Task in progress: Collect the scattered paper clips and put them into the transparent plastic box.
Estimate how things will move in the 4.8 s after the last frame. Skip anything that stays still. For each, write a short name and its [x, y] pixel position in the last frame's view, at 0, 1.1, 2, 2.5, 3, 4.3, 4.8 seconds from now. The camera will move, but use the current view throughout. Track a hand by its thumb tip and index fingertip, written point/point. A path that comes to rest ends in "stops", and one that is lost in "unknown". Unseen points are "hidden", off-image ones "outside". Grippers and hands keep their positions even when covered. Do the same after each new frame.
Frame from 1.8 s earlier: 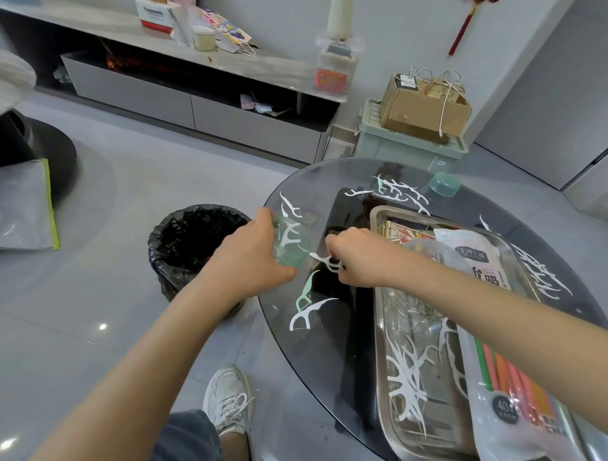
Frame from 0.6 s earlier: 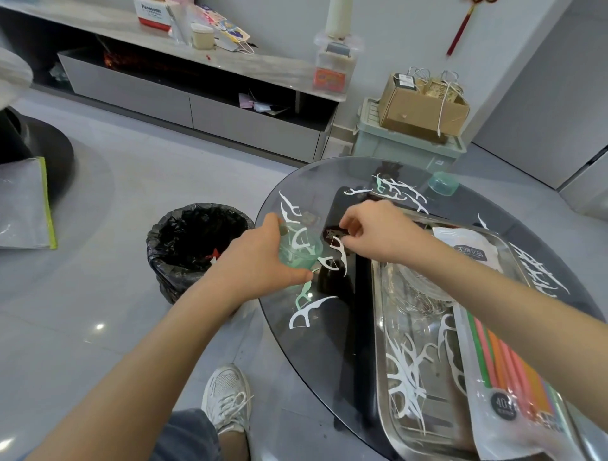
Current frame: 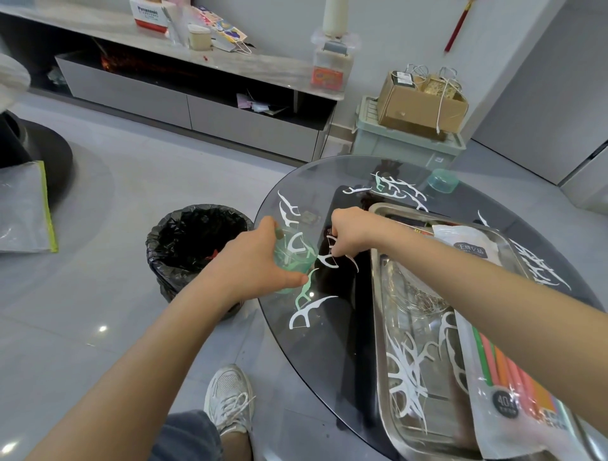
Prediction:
translucent green plastic container: [295, 254] [290, 255] [298, 253] [280, 256] [280, 257] [258, 265] [271, 264]
white floss pick: [343, 253] [332, 253] [302, 236] [280, 245] [279, 245] hidden hidden
white floss pick: [327, 260] [327, 260] [327, 260] [316, 245] [321, 264] [332, 274] [332, 274]
green floss pick: [304, 292] [304, 292] [304, 292] [304, 292] [304, 292] [300, 244] [262, 251]
left hand: [310, 274]/[283, 234] [306, 280]/[279, 238] [317, 279]/[288, 237] [299, 277]/[265, 238] [298, 276]/[266, 236] [274, 288]/[246, 246] [292, 289]/[261, 251]
right hand: [341, 248]/[347, 243] [323, 268]/[331, 246] [303, 226]/[301, 228] [327, 256]/[331, 247] [345, 266]/[345, 268] [307, 242]/[301, 241] [267, 227]/[264, 234]

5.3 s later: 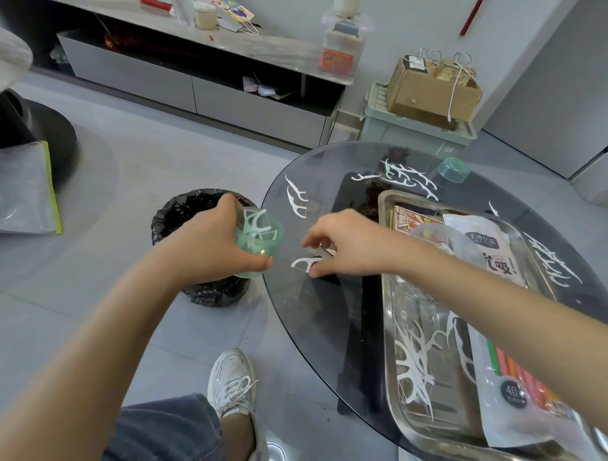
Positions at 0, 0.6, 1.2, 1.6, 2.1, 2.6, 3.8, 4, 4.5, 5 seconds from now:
translucent green plastic container: [257, 237] [252, 299] [265, 318] [265, 330] [258, 332] [254, 328] [239, 282] [233, 305] [255, 328] [256, 331]
white floss pick: [341, 260] [341, 260] [341, 260] [341, 260] [341, 260] [341, 260] [326, 250] [290, 260] [265, 320] [263, 328]
white floss pick: [307, 263] [289, 263] [276, 295] [263, 302] [257, 286] [251, 312] hidden hidden hidden hidden
left hand: [275, 260]/[245, 220] [256, 327]/[245, 276] [272, 344]/[270, 287] [275, 360]/[273, 299] [268, 361]/[265, 311] [260, 359]/[255, 303] [239, 311]/[228, 257] [237, 333]/[227, 274] [263, 354]/[262, 298] [257, 363]/[262, 306]
right hand: [308, 269]/[304, 245] [277, 262]/[267, 251] [267, 266]/[268, 254] [262, 267]/[268, 260] [260, 278]/[264, 266] [263, 271]/[252, 254] [324, 266]/[339, 255] [291, 273]/[306, 268] [323, 358]/[303, 349] [297, 312]/[289, 320]

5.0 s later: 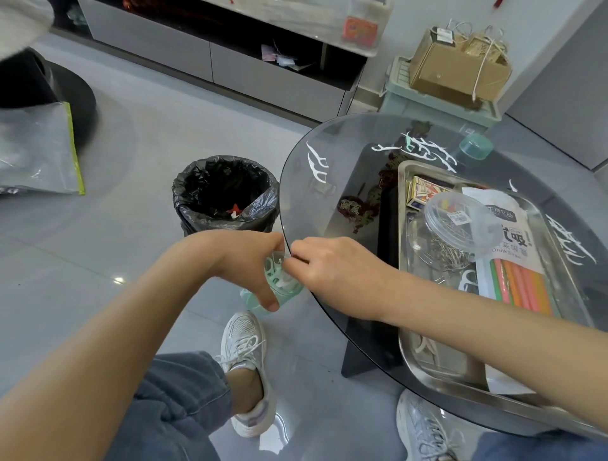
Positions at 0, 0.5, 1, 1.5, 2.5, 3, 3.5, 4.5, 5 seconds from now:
translucent green plastic container: [275, 283] [255, 244] [265, 220] [269, 265] [275, 270] [277, 277] [273, 279] [243, 230] [351, 145]
white floss pick: [284, 278] [260, 235] hidden hidden hidden hidden hidden hidden hidden
white floss pick: [316, 156] [316, 156] [298, 154] [319, 206] [328, 238] [317, 249] [304, 262] hidden hidden
white floss pick: [315, 171] [315, 171] [300, 165] [315, 223] [313, 261] [290, 264] [280, 272] hidden hidden
left hand: [277, 311]/[282, 262] [262, 268]/[255, 225] [271, 236]/[260, 201] [264, 287]/[272, 244] [272, 294]/[280, 251] [278, 302]/[291, 261] [274, 303]/[278, 261] [254, 251]/[245, 210] [366, 161]/[341, 127]
right hand: [316, 267]/[308, 274] [266, 194]/[270, 207] [285, 193]/[300, 165] [311, 254]/[309, 228] [332, 237]/[324, 233] [296, 251]/[285, 253] [307, 268]/[300, 253] [299, 185]/[295, 195] [403, 158]/[421, 137]

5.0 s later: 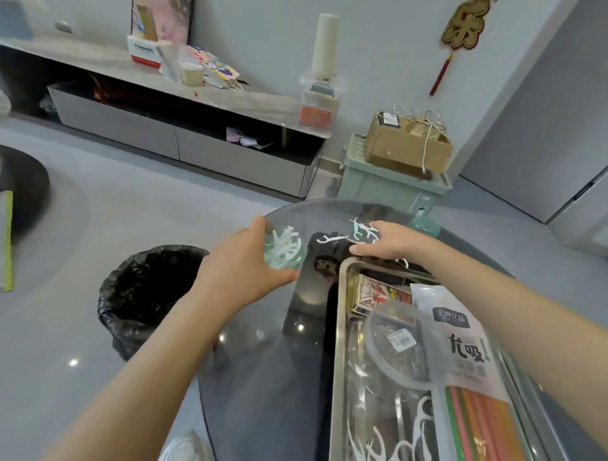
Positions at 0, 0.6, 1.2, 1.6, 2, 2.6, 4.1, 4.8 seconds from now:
translucent green plastic container: [283, 250] [256, 243] [167, 365] [200, 422] [195, 413] [187, 433] [200, 431] [145, 401]
white floss pick: hidden [293, 252] [266, 359] [265, 353] [293, 367] [195, 395] [208, 383] [163, 356]
green floss pick: [359, 231] [320, 277] [261, 345] [264, 344] [281, 344] hidden [257, 348] hidden
left hand: [299, 268]/[272, 230] [275, 260]/[247, 222] [175, 390]/[171, 336] [202, 459]/[208, 386] [198, 451]/[207, 378] outside/[196, 396] outside/[197, 401] [152, 442]/[148, 375]
right hand: [349, 248]/[369, 222] [308, 251]/[302, 246] [286, 347]/[272, 345] [283, 350]/[281, 349] [305, 331]/[300, 334] [208, 374]/[198, 367] [280, 359]/[272, 351] [180, 344]/[164, 339]

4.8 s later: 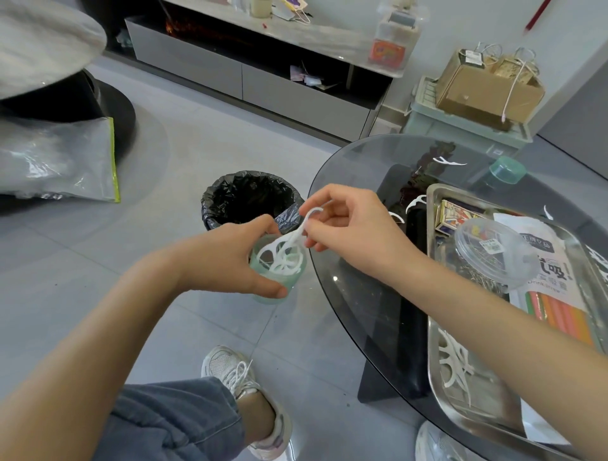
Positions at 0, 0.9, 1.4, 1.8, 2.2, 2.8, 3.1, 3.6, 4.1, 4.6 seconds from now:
translucent green plastic container: [279, 264] [298, 242] [298, 247] [302, 238] [288, 289] [298, 286] [302, 295] [297, 287] [294, 285] [308, 314]
white floss pick: [297, 231] [306, 215] [307, 239] [308, 238] hidden hidden hidden hidden hidden hidden
green floss pick: hidden [362, 250] [358, 251] [355, 251] [352, 252] [348, 243] [338, 245] [308, 269] hidden hidden
white floss pick: hidden [382, 262] hidden hidden hidden hidden hidden hidden hidden [350, 275]
left hand: [287, 292]/[280, 248] [320, 271]/[299, 226] [317, 274]/[300, 227] [322, 264]/[301, 217] [290, 311]/[283, 262] [301, 308]/[290, 264] [306, 318]/[296, 270] [302, 311]/[291, 264] [302, 307]/[288, 261] [310, 339]/[304, 288]
right hand: [311, 224]/[300, 217] [323, 193]/[320, 196] [313, 228]/[312, 227] [317, 199]/[304, 202] [355, 257]/[350, 243] [356, 243]/[353, 237] [357, 243]/[346, 235] [327, 258]/[311, 265] [335, 233]/[325, 235] [368, 275]/[365, 275]

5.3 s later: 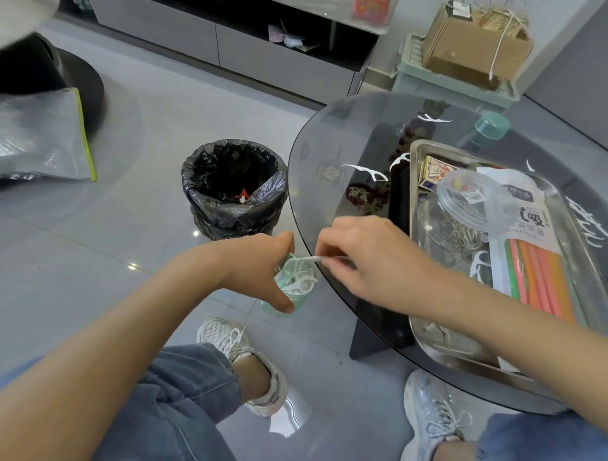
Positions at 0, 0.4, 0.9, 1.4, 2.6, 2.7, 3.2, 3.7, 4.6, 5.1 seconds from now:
translucent green plastic container: [293, 283] [287, 275] [284, 262] [280, 259] [273, 255] [272, 250] [270, 217] [312, 140] [288, 162] [244, 204]
white floss pick: [312, 259] [286, 258] hidden hidden hidden hidden hidden hidden hidden hidden
white floss pick: [367, 171] [367, 171] [367, 171] [311, 209] [258, 239] [258, 236] [263, 201] hidden hidden hidden
white floss pick: [400, 160] [400, 160] [400, 160] [400, 160] [400, 160] [400, 160] [400, 160] [378, 176] [335, 208] [331, 231]
left hand: [294, 308]/[290, 258] [294, 294]/[286, 247] [292, 286]/[277, 239] [285, 282]/[273, 235] [277, 281]/[271, 229] [279, 277]/[271, 226] [282, 238]/[270, 197] [328, 155]/[307, 117] [305, 180]/[288, 140] [259, 219]/[245, 177]
right hand: [320, 254]/[319, 256] [290, 255]/[280, 246] [334, 187]/[327, 184] [299, 263]/[319, 227] [278, 230]/[265, 225] [280, 224]/[270, 221] [289, 202]/[281, 206] [381, 168]/[383, 160] [325, 215]/[345, 192] [345, 294]/[322, 249]

